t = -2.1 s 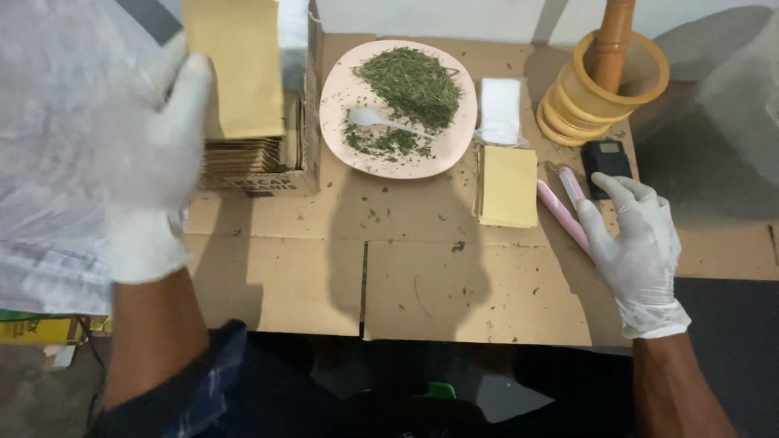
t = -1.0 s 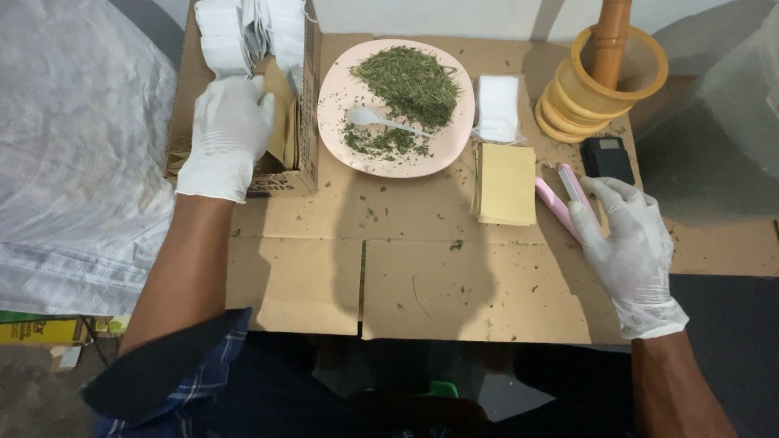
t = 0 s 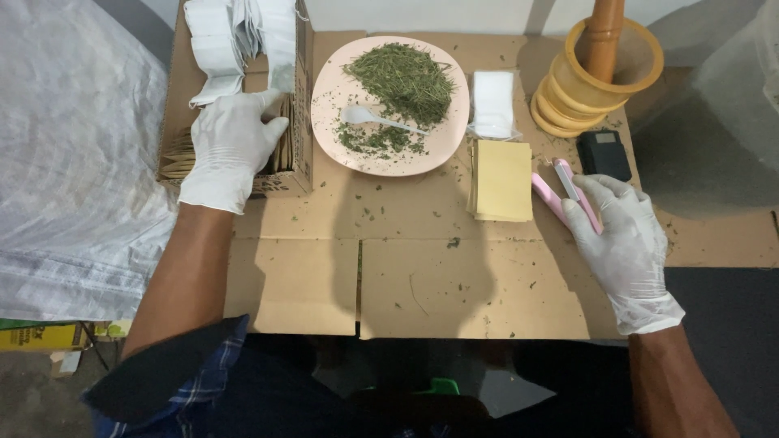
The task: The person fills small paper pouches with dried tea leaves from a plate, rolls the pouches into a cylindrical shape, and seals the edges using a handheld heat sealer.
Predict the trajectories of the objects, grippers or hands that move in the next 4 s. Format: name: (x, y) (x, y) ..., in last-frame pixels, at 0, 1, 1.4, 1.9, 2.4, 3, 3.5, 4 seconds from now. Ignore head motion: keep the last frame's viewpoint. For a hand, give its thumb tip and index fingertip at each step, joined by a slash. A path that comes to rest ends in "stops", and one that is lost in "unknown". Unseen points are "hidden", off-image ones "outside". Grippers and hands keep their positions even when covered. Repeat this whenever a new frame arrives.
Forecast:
left hand: (281, 121)/(283, 94) (210, 87)/(224, 80) (236, 104)/(257, 107) (238, 105)/(206, 104) (243, 114)/(221, 105) (243, 117)/(227, 104) (239, 119)/(220, 113) (230, 89)/(222, 94)
right hand: (570, 206)/(576, 180) (427, 246)/(414, 237) stops

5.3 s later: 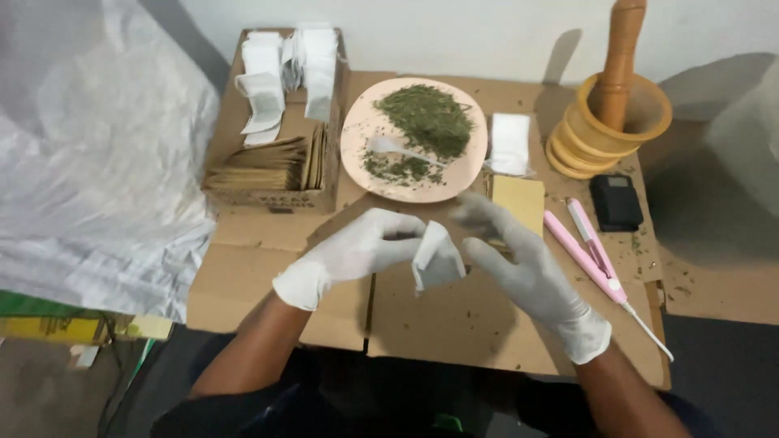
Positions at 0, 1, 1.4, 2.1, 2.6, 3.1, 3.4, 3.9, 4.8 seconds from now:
pink handheld heat sealer: (587, 253) (587, 253) (587, 253) (587, 253) (587, 253) (573, 243) (587, 267) (499, 300) (484, 293)
white tea bag with string: (437, 257) (442, 261) (461, 268) (447, 268) (421, 250) (426, 256) (429, 262) (449, 280) (445, 300)
left hand: (442, 254)/(451, 259) (426, 250)/(430, 247) (400, 226)/(403, 225) (443, 289)/(441, 223) (417, 269)/(411, 204) (425, 273)/(417, 210) (423, 275)/(417, 220) (439, 298)/(444, 247) (445, 305)/(448, 247)
right hand: (461, 243)/(457, 203) (446, 263)/(447, 245) (462, 246)/(456, 245) (454, 255)/(447, 254) (557, 232)/(574, 213) (557, 261)/(591, 234) (584, 289)/(578, 255) (508, 319)/(493, 275) (485, 302)/(472, 268)

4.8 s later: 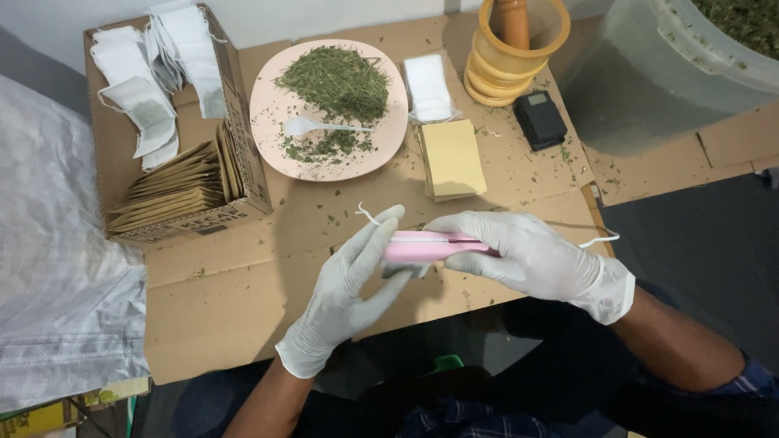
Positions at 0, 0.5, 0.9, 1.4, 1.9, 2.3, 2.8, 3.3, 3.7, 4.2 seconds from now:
pink handheld heat sealer: (444, 247) (437, 252) (433, 253) (426, 252) (424, 247) (420, 247) (419, 251) (420, 254) (419, 254) (414, 254)
left hand: (409, 270)/(395, 216) (403, 270)/(395, 226) (398, 268)/(397, 234) (394, 262)/(395, 233) (391, 259)/(393, 232) (392, 258)/(391, 231) (393, 263)/(392, 235) (394, 266)/(394, 237) (395, 267)/(395, 236) (394, 269)/(394, 225)
right hand: (447, 256)/(427, 225) (447, 262)/(422, 228) (442, 266)/(424, 229) (429, 261)/(419, 233) (424, 259)/(417, 232) (421, 258)/(413, 234) (422, 263)/(419, 246) stops

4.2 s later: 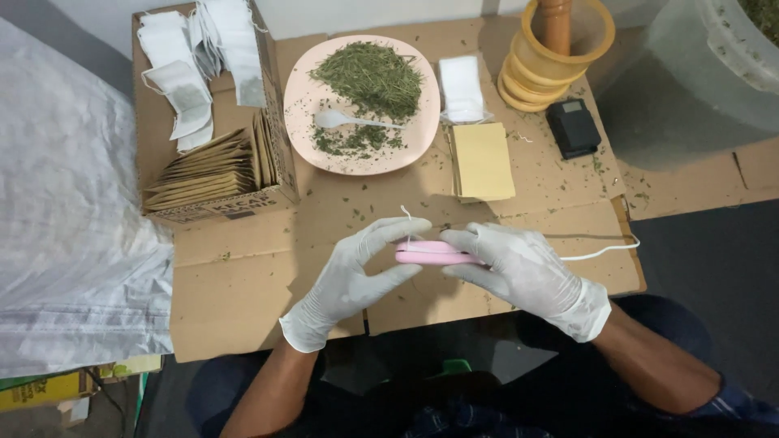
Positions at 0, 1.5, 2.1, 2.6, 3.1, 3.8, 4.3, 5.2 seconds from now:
pink handheld heat sealer: (448, 253) (441, 266) (446, 267) (453, 244) (444, 243) (456, 238) (572, 171) (552, 166)
white tea bag with string: (428, 268) (411, 268) (416, 269) (423, 249) (422, 251) (416, 242) (408, 224) (397, 218)
left hand: (423, 267)/(427, 223) (421, 273)/(415, 203) (422, 277)/(411, 198) (398, 242)/(382, 207) (418, 252)/(421, 246) (408, 242)/(413, 250) (398, 234)/(401, 235) (387, 222)/(392, 221)
right hand: (449, 267)/(442, 246) (443, 277)/(433, 255) (445, 271)/(432, 260) (453, 251)/(435, 251) (447, 251)/(436, 258) (449, 245)/(438, 209) (546, 189)/(572, 152) (506, 197)/(515, 159)

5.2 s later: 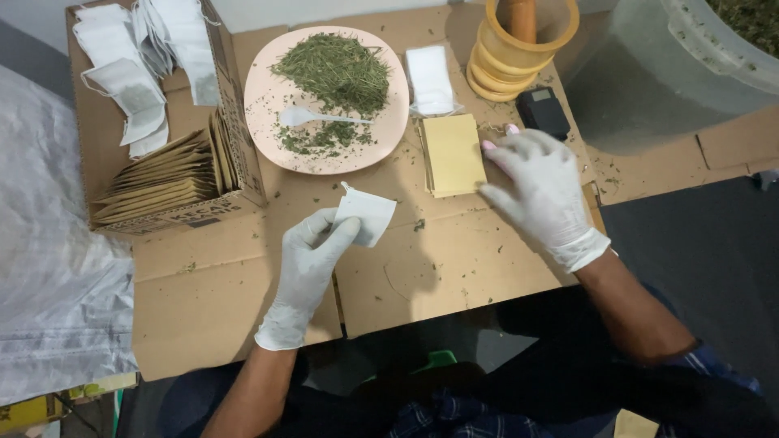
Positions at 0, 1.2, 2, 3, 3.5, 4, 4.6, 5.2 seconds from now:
white tea bag with string: (365, 217) (371, 227) (387, 238) (379, 239) (436, 200) (410, 264) stops
brown paper envelope: (454, 153) (452, 145) (357, 276) (357, 276) (357, 276) (365, 255) (349, 229) (355, 276)
left hand: (355, 222)/(361, 221) (364, 237)/(370, 236) (374, 250)/(382, 239) (370, 240)/(379, 239) (367, 249)/(363, 262) (370, 253)/(352, 273) (369, 233)/(356, 245) (362, 236)/(353, 254)
right hand: (478, 188)/(484, 149) (483, 134)/(482, 122) (402, 225)/(370, 174) (395, 238)/(386, 238) (423, 218)/(428, 200) (398, 241)/(398, 235) (381, 246)/(393, 240) (375, 246)/(371, 248)

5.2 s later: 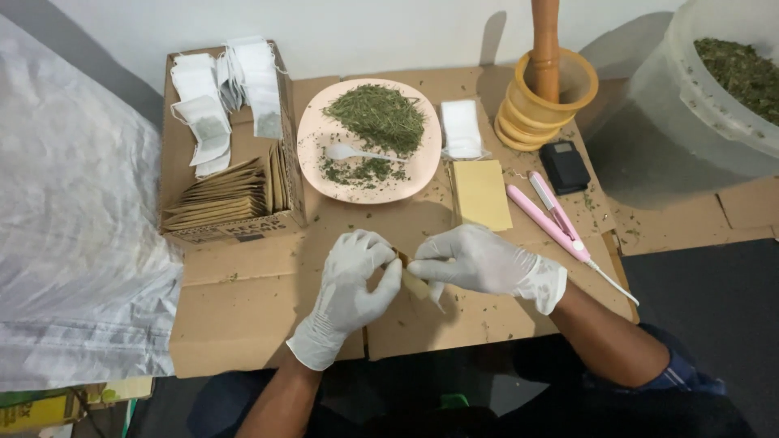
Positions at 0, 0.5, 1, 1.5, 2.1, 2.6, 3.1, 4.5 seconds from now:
white tea bag with string: (437, 291) (439, 293) hidden hidden (470, 218) (444, 238) (425, 226) hidden
brown paper envelope: (411, 279) (422, 269) (431, 266) (435, 274) (406, 255) (416, 262) (405, 254) (389, 245)
left hand: (399, 259)/(390, 275) (413, 266)/(403, 277) (423, 292)/(428, 224) (441, 302)/(443, 234) (421, 286)/(402, 209) (434, 297)/(410, 208) (434, 288)/(394, 196) (408, 251)/(376, 200)
right hand: (410, 270)/(405, 272) (418, 279)/(423, 264) (428, 279)/(417, 262) (443, 274)/(432, 264) (470, 221)/(467, 213) (446, 221)/(439, 210) (423, 238)/(418, 216) (393, 252)/(388, 226)

